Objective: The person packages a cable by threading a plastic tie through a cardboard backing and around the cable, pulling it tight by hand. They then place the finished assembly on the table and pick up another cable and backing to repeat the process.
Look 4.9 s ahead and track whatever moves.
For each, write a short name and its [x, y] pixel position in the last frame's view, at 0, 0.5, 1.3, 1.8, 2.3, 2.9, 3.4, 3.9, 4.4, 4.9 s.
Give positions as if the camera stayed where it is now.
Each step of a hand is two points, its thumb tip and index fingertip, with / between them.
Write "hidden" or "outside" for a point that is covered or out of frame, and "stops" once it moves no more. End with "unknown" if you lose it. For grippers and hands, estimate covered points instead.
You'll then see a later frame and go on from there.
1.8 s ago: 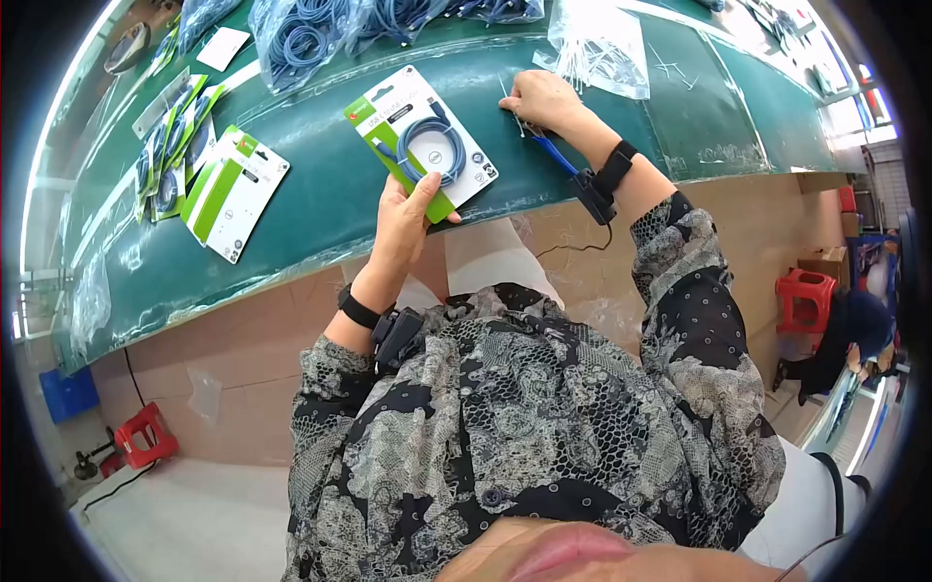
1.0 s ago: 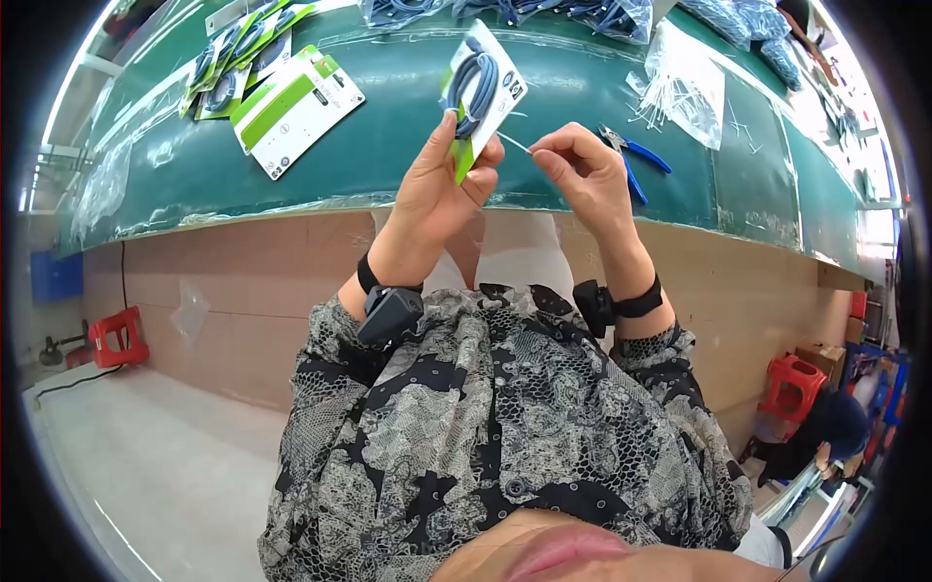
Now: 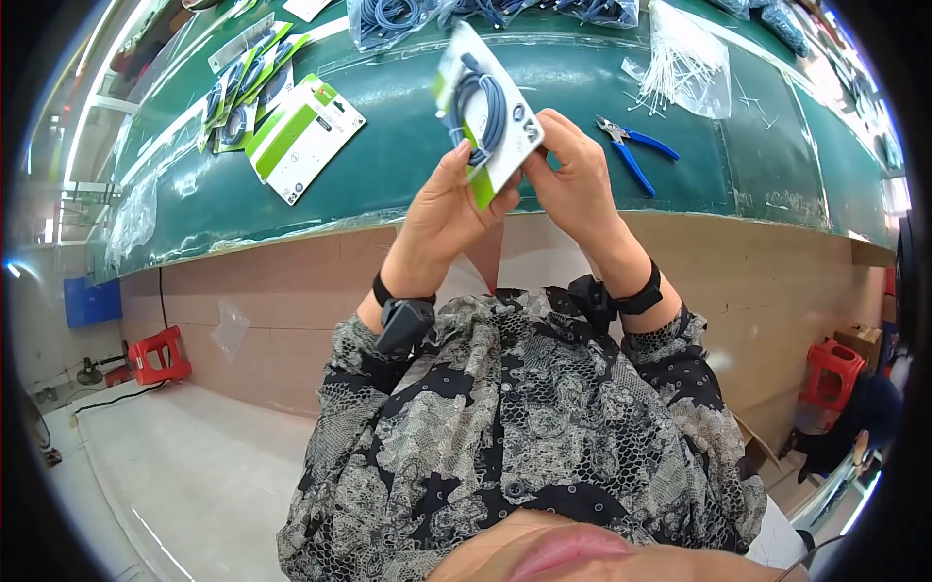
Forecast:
green and white card with tied blue cable: [486, 113] [473, 112] [517, 107] [587, 221] [571, 255] [555, 256] [560, 294] [564, 307] [510, 107] [473, 116]
white zip tie: [507, 163] [526, 180] [516, 156] hidden hidden hidden hidden hidden [528, 189] [501, 194]
left hand: [463, 148]/[494, 136] [484, 151]/[488, 132] [500, 170]/[481, 139] [497, 186]/[500, 169] [506, 204]/[499, 183] [504, 217]/[489, 188] [496, 228]/[484, 211] [497, 235]/[483, 220] [488, 189]/[469, 168] [472, 173]/[459, 159]
right hand: [516, 154]/[514, 138] [554, 150]/[557, 127] [553, 159]/[554, 161] [614, 225]/[545, 161] [594, 277]/[573, 229] [564, 257]/[537, 185] [563, 275]/[542, 184] [553, 295]/[538, 203] [531, 217]/[535, 190] [514, 196]/[507, 179]

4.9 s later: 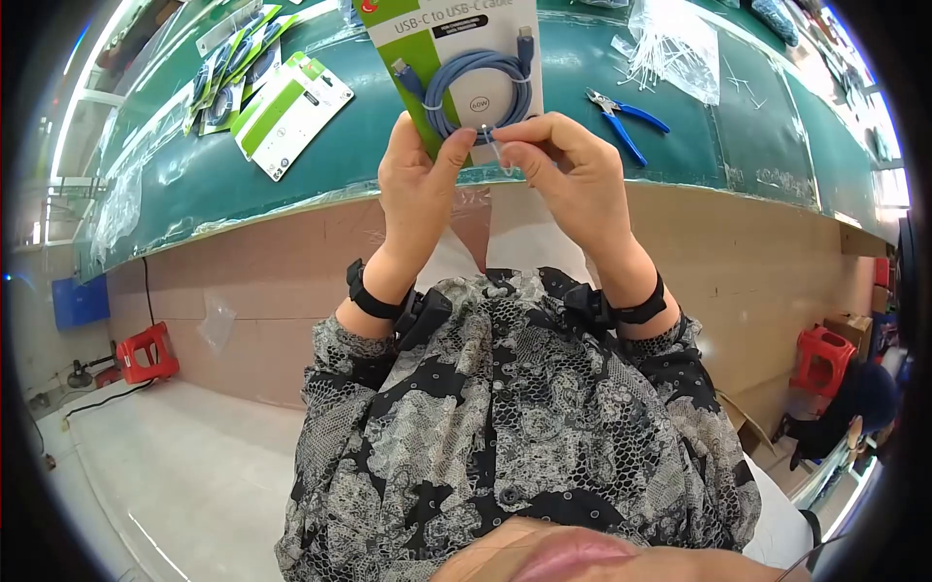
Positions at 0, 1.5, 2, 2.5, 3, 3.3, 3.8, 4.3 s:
green and white card with tied blue cable: [466, 73] [487, 79] [491, 78] [494, 78] [519, 87] [529, 106] [592, 210] [588, 206]
left hand: [465, 129]/[451, 117] [468, 144]/[442, 134] [472, 145]/[446, 133] [476, 151]/[453, 137] [475, 152]/[460, 132] [480, 156]/[467, 134] [487, 182]/[481, 168] [480, 178]/[480, 164]
right hand: [509, 150]/[502, 133] [510, 153]/[502, 145] [511, 157]/[505, 147] [515, 147]/[505, 145] [518, 147]/[518, 131] [522, 148]/[517, 132] [593, 294]/[600, 254] [575, 284]/[579, 224]

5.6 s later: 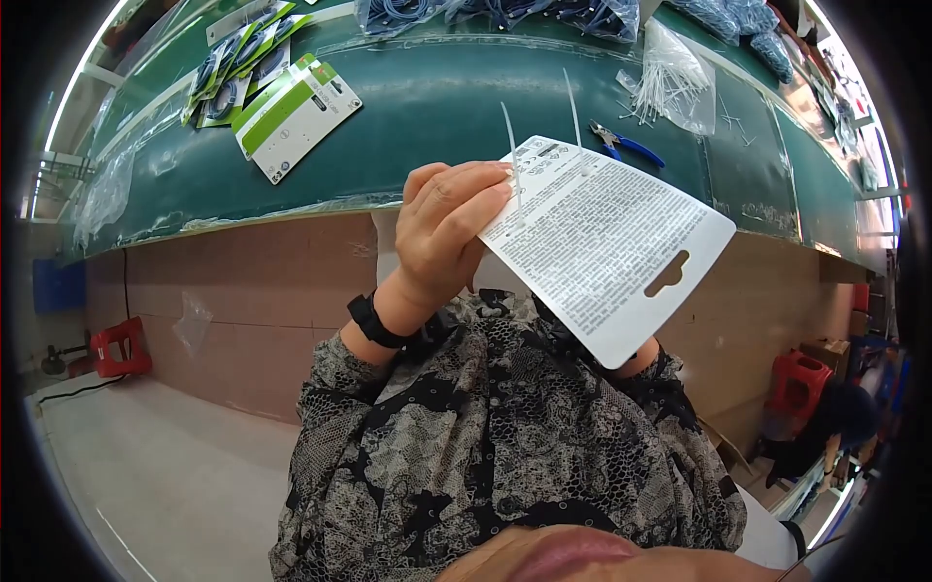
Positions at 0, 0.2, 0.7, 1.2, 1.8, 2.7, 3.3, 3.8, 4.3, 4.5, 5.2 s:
green and white card with tied blue cable: [600, 244] [604, 243] [599, 236] [615, 230] [516, 162] [499, 139] [468, 141] [453, 146] [468, 126] [476, 151] [422, 119]
white zip tie: hidden hidden hidden hidden [511, 226] [502, 211] [488, 196] [477, 184] hidden hidden hidden
left hand: [509, 209]/[506, 191] [507, 211]/[506, 194] [514, 215]/[500, 200] [510, 210]/[503, 194] [486, 209]/[480, 174] [492, 191]/[500, 162] [494, 189]/[495, 157] [484, 197]/[491, 172] [483, 181]/[493, 159] [483, 200]/[492, 178] [455, 170]/[467, 149]
right hand: [576, 226]/[540, 168] [568, 269]/[559, 197] [517, 258]/[530, 198] [517, 183]/[515, 145] [559, 199]/[575, 164] [519, 203]/[545, 156] [537, 204]/[541, 182] [530, 210]/[535, 197] [525, 196]/[532, 181] [517, 206]/[523, 198] [563, 154]/[565, 149]

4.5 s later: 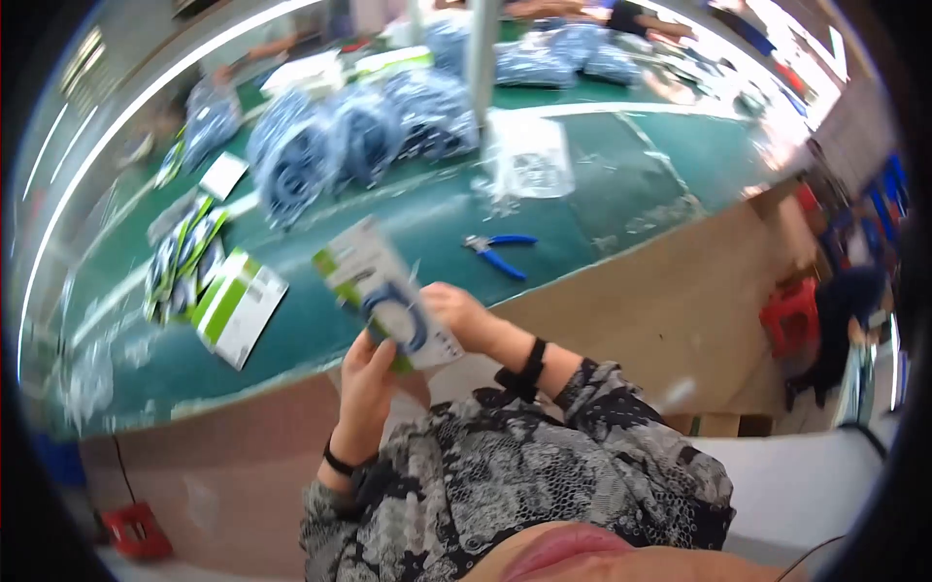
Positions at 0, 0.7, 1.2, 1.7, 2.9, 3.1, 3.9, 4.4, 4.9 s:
green and white card with tied blue cable: [386, 298] [337, 286] [339, 273] [352, 269] [218, 207] stops
coiled blue cable: hidden hidden hidden hidden hidden [343, 192] [389, 245] stops
left hand: [385, 340]/[387, 321] [355, 327]/[359, 308] [346, 301]/[346, 292] [335, 297]/[334, 289] [302, 204]/[302, 196] [336, 221]/[341, 214] [367, 276]/[373, 275] [239, 302]/[205, 273] [239, 299]/[211, 278]
right hand: [416, 334]/[416, 326] [436, 280]/[435, 276] [411, 277]/[405, 273] [376, 257]/[371, 257] [388, 250]/[384, 249] [388, 232]/[382, 234] [413, 235]/[407, 258] [413, 238]/[404, 251] [413, 237]/[404, 250]

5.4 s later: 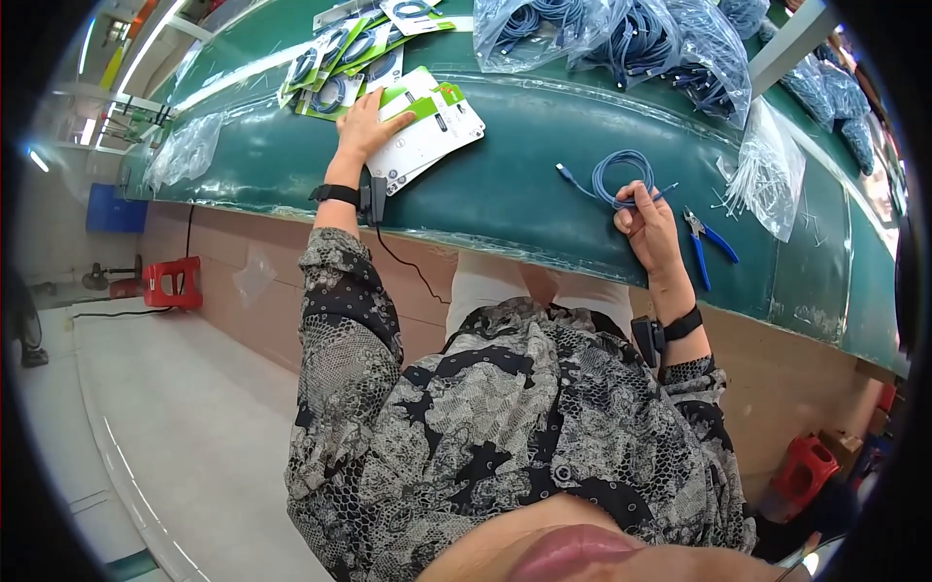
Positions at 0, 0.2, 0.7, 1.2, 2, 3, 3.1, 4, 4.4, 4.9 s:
coiled blue cable: [622, 178] [621, 179] [628, 183] [645, 213] [650, 217] [626, 294] [619, 307] [636, 255] [637, 227] [624, 234]
green and white backing card: [425, 138] [435, 141] [503, 158] [512, 186] stops
stack of green and white backing cards: [406, 105] [413, 107] [477, 120] [501, 151] stops
left hand: [411, 116]/[379, 87] [424, 122]/[388, 91] [486, 133]/[446, 93] [599, 187]/[631, 199] [582, 179]/[620, 186] [612, 291]/[646, 249] [610, 298]/[644, 256] [626, 253]/[639, 223] [620, 224]/[619, 227] [615, 248]/[611, 244]
right hand: [646, 186]/[632, 192] [643, 186]/[630, 192] [650, 190]/[633, 198] [683, 226]/[650, 229] [689, 234]/[650, 224] [640, 273]/[613, 284] [625, 283]/[608, 286] [672, 243]/[644, 239] [665, 243]/[639, 223] [642, 241]/[630, 236]

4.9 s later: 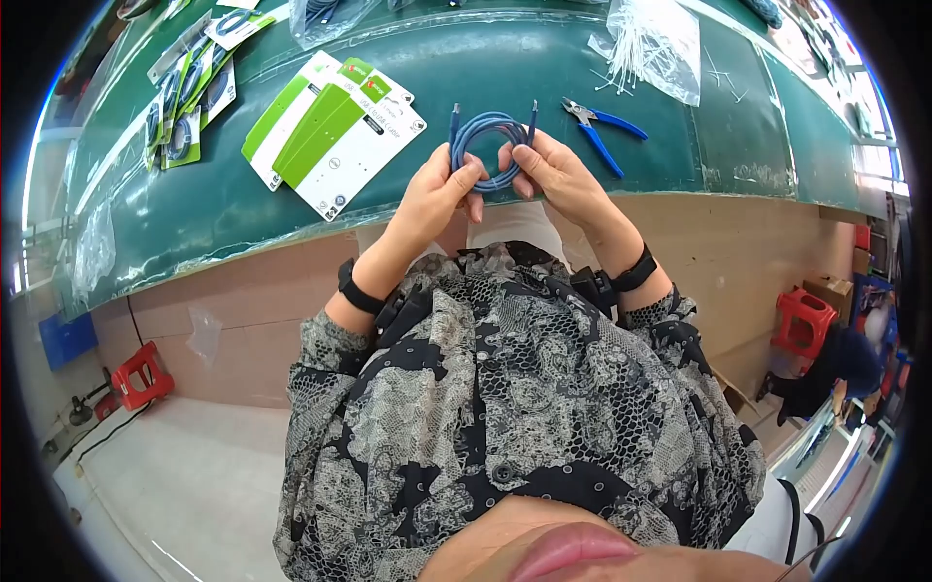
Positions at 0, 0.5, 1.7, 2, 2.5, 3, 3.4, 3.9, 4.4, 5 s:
coiled blue cable: [489, 150] [512, 143] [425, 110] [458, 73] [449, 108] [457, 116] [464, 118] [458, 112] [461, 104] [426, 62]
green and white backing card: [357, 151] [355, 130] [396, 97] [437, 73] [434, 109] [462, 122] [469, 128] [457, 119] [472, 115] [460, 67]
white zip tie: hidden hidden hidden hidden hidden hidden hidden hidden [603, 89] [571, 119]
left hand: [481, 169]/[479, 167] [360, 172]/[310, 133] [344, 126]/[346, 103] [391, 128]/[403, 103] [435, 138]/[433, 108] [461, 156]/[456, 128] [473, 152]/[466, 140] [462, 137]/[441, 117] [461, 128]/[438, 106] [421, 86]/[424, 91]
right hand: [513, 150]/[500, 150] [538, 145]/[497, 131] [459, 105]/[449, 108] [483, 94]/[479, 105] [523, 132]/[515, 115] [511, 156]/[485, 137] [501, 161]/[486, 144] [511, 141]/[512, 123] [609, 80]/[609, 75] [571, 117]/[583, 81]

